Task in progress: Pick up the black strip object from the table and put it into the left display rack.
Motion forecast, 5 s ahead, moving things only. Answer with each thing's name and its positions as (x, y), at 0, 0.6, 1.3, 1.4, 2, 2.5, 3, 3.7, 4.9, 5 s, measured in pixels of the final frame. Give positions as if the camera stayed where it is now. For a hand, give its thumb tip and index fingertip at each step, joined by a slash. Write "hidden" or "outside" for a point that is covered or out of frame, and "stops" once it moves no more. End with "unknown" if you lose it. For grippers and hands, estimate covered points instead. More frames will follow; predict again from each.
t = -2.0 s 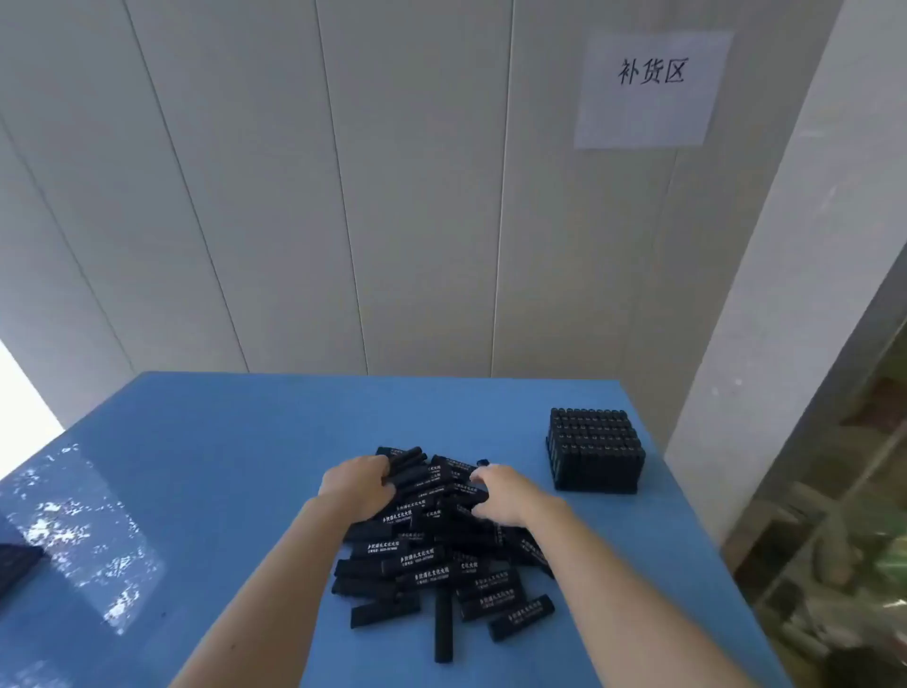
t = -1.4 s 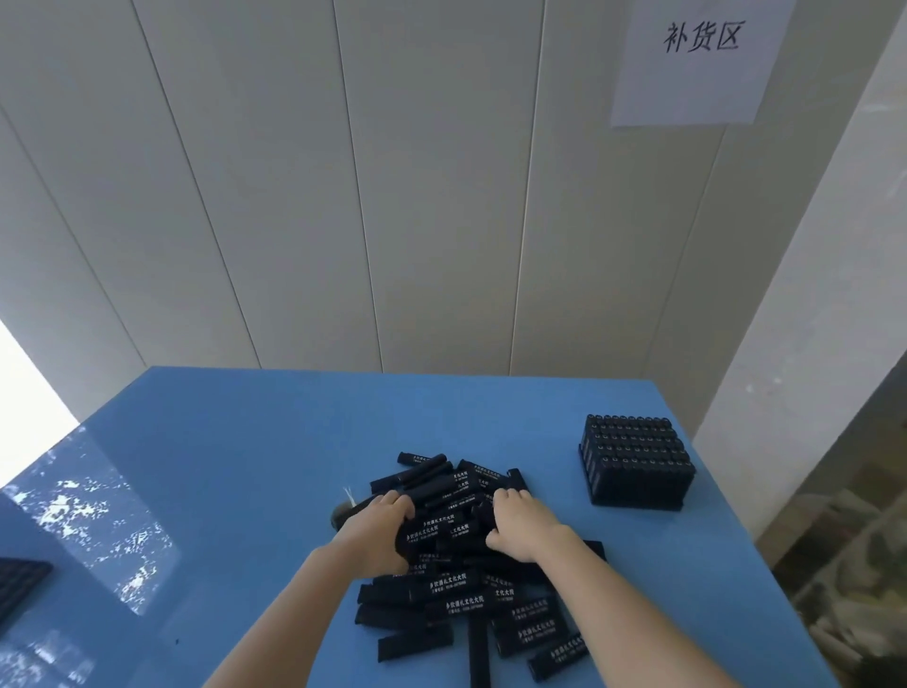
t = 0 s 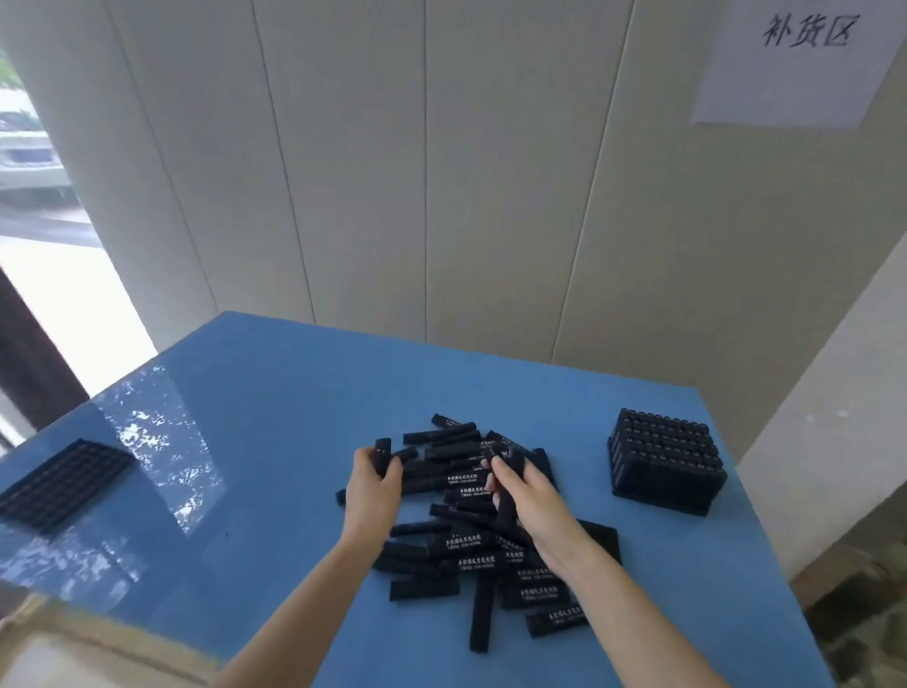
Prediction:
black lighter: (509, 492) (125, 604) outside outside (28, 424) (24, 424) (17, 423) stops
black lighter: hidden (102, 570) outside outside outside outside (25, 417) (50, 430) (1, 421) (1, 421)
black lighter: (383, 454) (24, 601) outside outside outside outside outside outside (32, 429) (48, 423)
left hand: (394, 453)/(393, 458) (90, 578)/(104, 593) outside outside outside outside outside outside outside/(4, 422) outside
right hand: (491, 458)/(479, 479) (111, 555)/(115, 569) outside outside (43, 413)/(53, 415) (25, 412)/(47, 408) (30, 397)/(42, 390) (49, 422)/(57, 419) (55, 422)/(55, 415) (68, 415)/(66, 408)

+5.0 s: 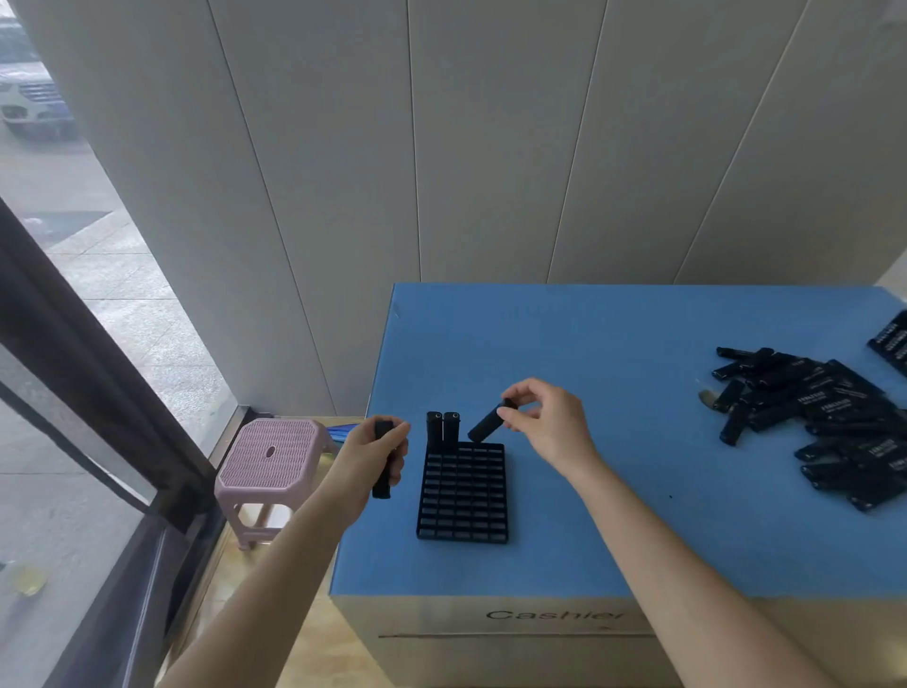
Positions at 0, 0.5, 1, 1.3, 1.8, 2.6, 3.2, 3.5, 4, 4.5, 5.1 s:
black lighter: (490, 421) (470, 428) stops
black lighter: (381, 460) (379, 449) (385, 447) (392, 447) (449, 436) (489, 430) stops
left hand: (409, 423)/(409, 432) (385, 413)/(399, 425) (391, 411)/(405, 422) (398, 410)/(412, 420) (423, 418)/(435, 424) (403, 433)/(400, 435) (414, 434)/(413, 437) (496, 444)/(495, 452) (782, 519)/(766, 515) outside/(883, 506) (867, 485)/(832, 427)
right hand: (499, 409)/(504, 402) (471, 414)/(469, 406) (471, 417)/(470, 411) (465, 423)/(461, 415) (456, 441)/(445, 441) (491, 417)/(486, 405) (491, 450)/(495, 388) (572, 471)/(571, 441) (866, 564)/(847, 534) outside outside/(896, 423)

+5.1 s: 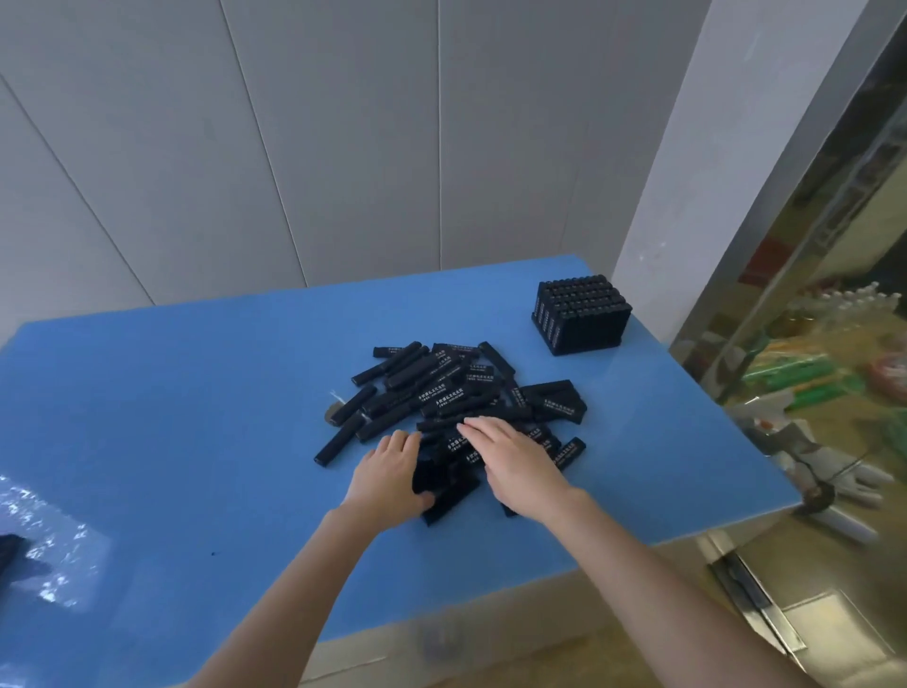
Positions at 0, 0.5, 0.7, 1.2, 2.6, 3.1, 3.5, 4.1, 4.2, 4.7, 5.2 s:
black lighter: hidden hidden hidden (496, 409) outside outside outside outside outside outside hidden
black lighter: hidden hidden hidden (372, 448) outside outside outside outside outside outside outside
left hand: (434, 486)/(422, 426) (426, 465)/(418, 443) (419, 447)/(412, 441) (379, 457)/(375, 450) outside outside outside outside outside outside outside
right hand: (492, 456)/(458, 415) (469, 449)/(457, 430) (474, 407)/(472, 397) (475, 408)/(480, 418) outside outside outside outside outside outside outside

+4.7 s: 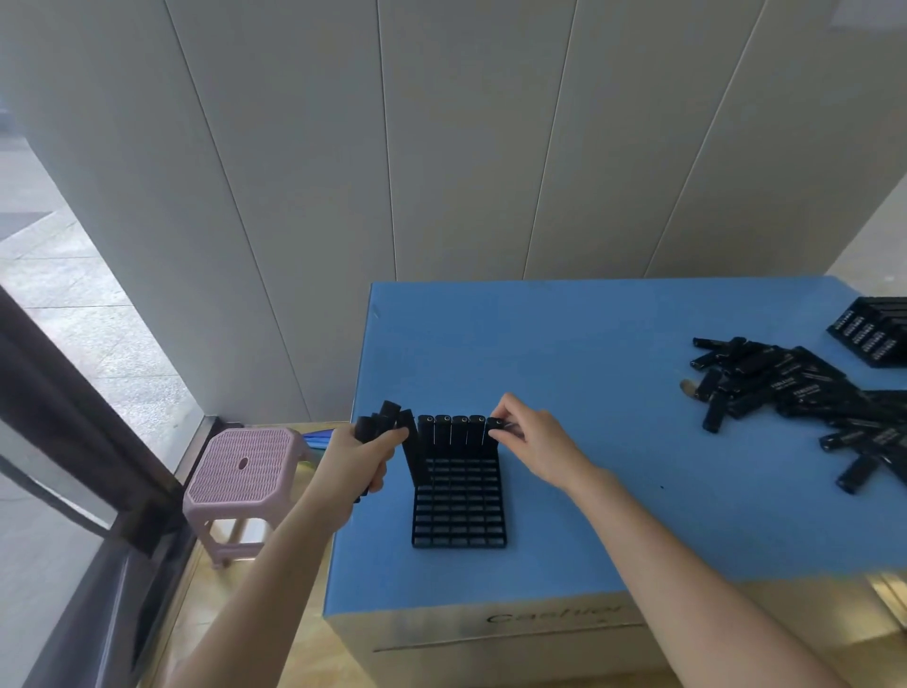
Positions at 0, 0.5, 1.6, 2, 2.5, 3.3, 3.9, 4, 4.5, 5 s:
black lighter: (415, 447) (439, 464) (429, 447) (424, 440) stops
black lighter: (387, 416) (410, 437) (369, 478) (377, 471) (428, 462) (457, 448) (444, 441) stops
black lighter: (374, 424) (397, 443) (356, 512) (361, 507) (376, 501) (367, 493) (375, 491) (374, 490) (399, 475) (457, 452)
black lighter: (364, 430) (385, 449) (341, 519) (346, 515) (360, 507) (354, 499) (352, 504) (351, 501) (362, 496) (362, 503)
left hand: (404, 431)/(395, 441) (429, 447)/(409, 464) (388, 488)/(379, 481) (394, 480)/(396, 475) (405, 475)/(413, 473) (388, 471)/(397, 473) (389, 465)/(392, 467) (386, 460)/(391, 467) (394, 443)/(406, 460) (397, 468)/(395, 477)
right hand: (491, 431)/(496, 426) (464, 427)/(456, 421) (430, 431)/(428, 423) (411, 423)/(409, 417) (447, 437)/(444, 433) (459, 439)/(463, 432) (443, 433)/(444, 427) (440, 432)/(441, 425) (420, 497)/(400, 463) (465, 450)/(469, 433)

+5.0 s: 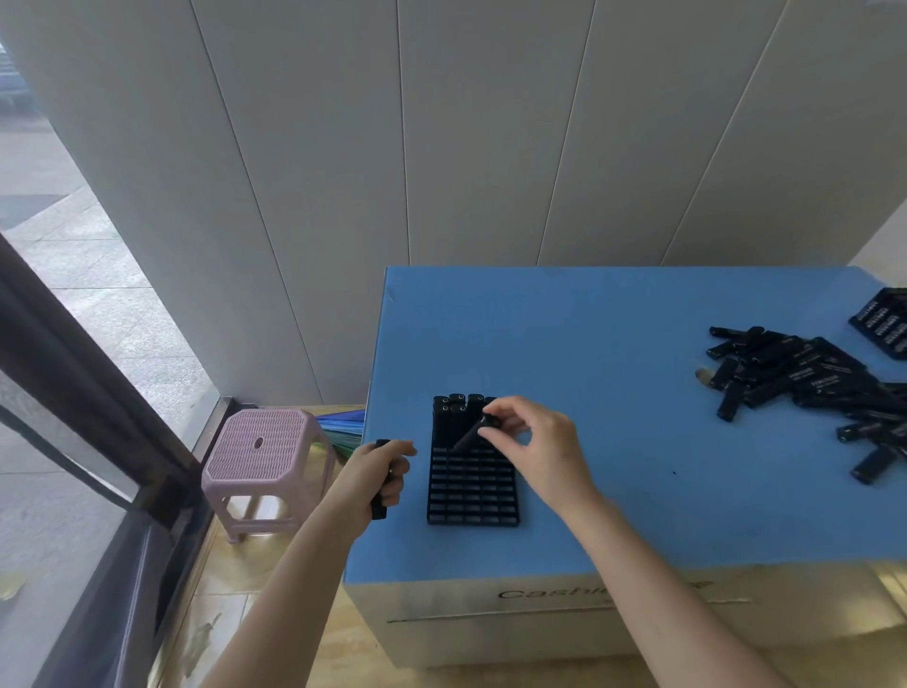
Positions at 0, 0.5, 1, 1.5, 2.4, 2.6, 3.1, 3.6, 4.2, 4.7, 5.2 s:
black lighter: (380, 479) (370, 479) (407, 459) (464, 447) (491, 420) stops
left hand: (413, 447)/(412, 456) (396, 434)/(389, 452) (405, 421)/(414, 443) (429, 439)/(427, 451) (408, 448)/(400, 445) (400, 454)/(393, 450) (390, 457)/(385, 452) (483, 454)/(482, 456) (882, 557)/(862, 556) outside (867, 424)/(848, 405)
right hand: (481, 430)/(485, 414) (479, 420)/(479, 412) (455, 470)/(432, 440) (485, 450)/(480, 433) (490, 410)/(488, 397) (490, 413)/(489, 406) (491, 415)/(487, 404) (563, 434)/(551, 416) outside outside outside

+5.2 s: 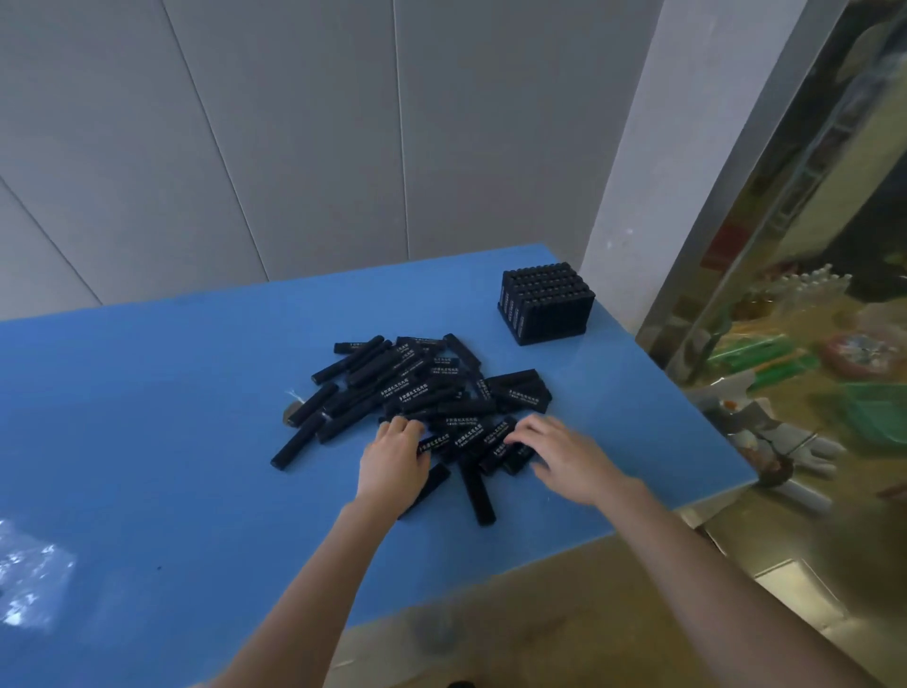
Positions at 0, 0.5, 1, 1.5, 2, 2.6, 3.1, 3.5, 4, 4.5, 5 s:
black lighter: (519, 458) (524, 459) (546, 432) (565, 434) (378, 591) outside outside outside outside outside hidden
black lighter: hidden hidden hidden (539, 416) (330, 573) outside outside outside outside outside outside
bunch of black lighters: hidden hidden hidden (437, 435) (238, 663) outside outside outside outside outside outside
left hand: (423, 441)/(420, 419) (448, 426)/(437, 417) (464, 433)/(446, 419) (449, 406)/(441, 450) (272, 569)/(295, 593) outside outside outside outside outside outside
right hand: (534, 454)/(506, 435) (527, 465)/(508, 436) (543, 439)/(552, 438) (534, 417)/(546, 424) (325, 539)/(321, 583) outside outside outside outside outside outside

